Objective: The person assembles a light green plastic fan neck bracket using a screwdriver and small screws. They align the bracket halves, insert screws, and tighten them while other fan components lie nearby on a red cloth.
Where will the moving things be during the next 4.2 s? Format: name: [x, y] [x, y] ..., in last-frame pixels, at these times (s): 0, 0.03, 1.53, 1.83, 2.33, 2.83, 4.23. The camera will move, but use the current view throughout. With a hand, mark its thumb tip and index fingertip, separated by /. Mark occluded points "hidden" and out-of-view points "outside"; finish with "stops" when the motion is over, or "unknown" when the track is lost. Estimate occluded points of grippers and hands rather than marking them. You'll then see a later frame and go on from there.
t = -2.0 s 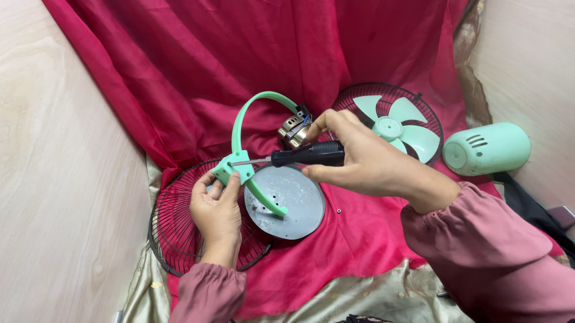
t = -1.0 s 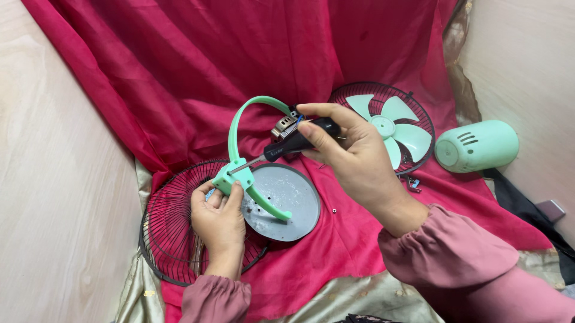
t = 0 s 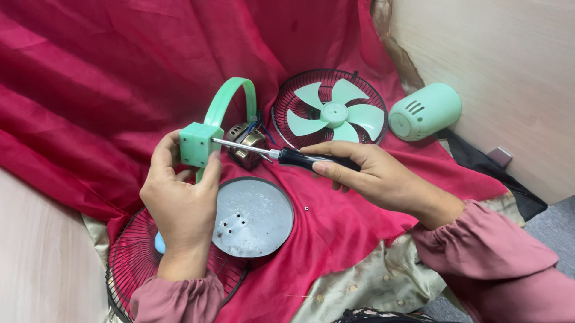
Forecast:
light green fan neck bracket with curved arms: [202, 144] [203, 143] [188, 171] [186, 175] [181, 176] [180, 176] [179, 162]
black-handled screwdriver: [289, 157] [290, 159] [257, 210] [254, 210] [253, 201] [253, 200] [259, 202]
left hand: [213, 151]/[184, 130] [214, 151]/[185, 132] [194, 185]/[166, 166] [192, 188]/[164, 171] [188, 185]/[157, 173] [188, 184]/[157, 176] [185, 177]/[158, 156]
right hand: [320, 171]/[304, 154] [321, 168]/[303, 155] [275, 211]/[268, 231] [273, 235]/[271, 216] [275, 227]/[267, 200] [272, 222]/[260, 199] [280, 228]/[271, 210]

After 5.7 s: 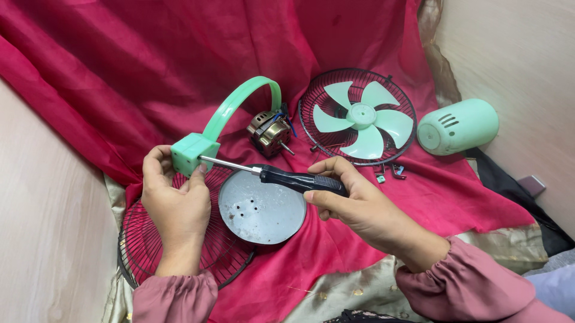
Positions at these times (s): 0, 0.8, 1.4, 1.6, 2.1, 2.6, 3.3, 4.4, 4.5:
black-handled screwdriver: [274, 175] [268, 176] [260, 183] [272, 182] [267, 176] [269, 175] [270, 170] stops
right hand: [313, 193]/[308, 175] [319, 174]/[298, 176] [300, 188]/[293, 197] [322, 172]/[305, 173] [310, 179]/[300, 192] [317, 168]/[299, 161] [312, 186]/[307, 154] [306, 193]/[302, 162] [310, 170]/[300, 161]

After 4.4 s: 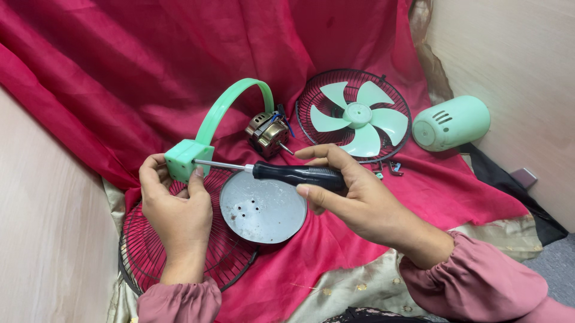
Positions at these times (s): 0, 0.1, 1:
right hand: [307, 192]/[302, 161] [310, 169]/[300, 160] [296, 197]/[291, 170]

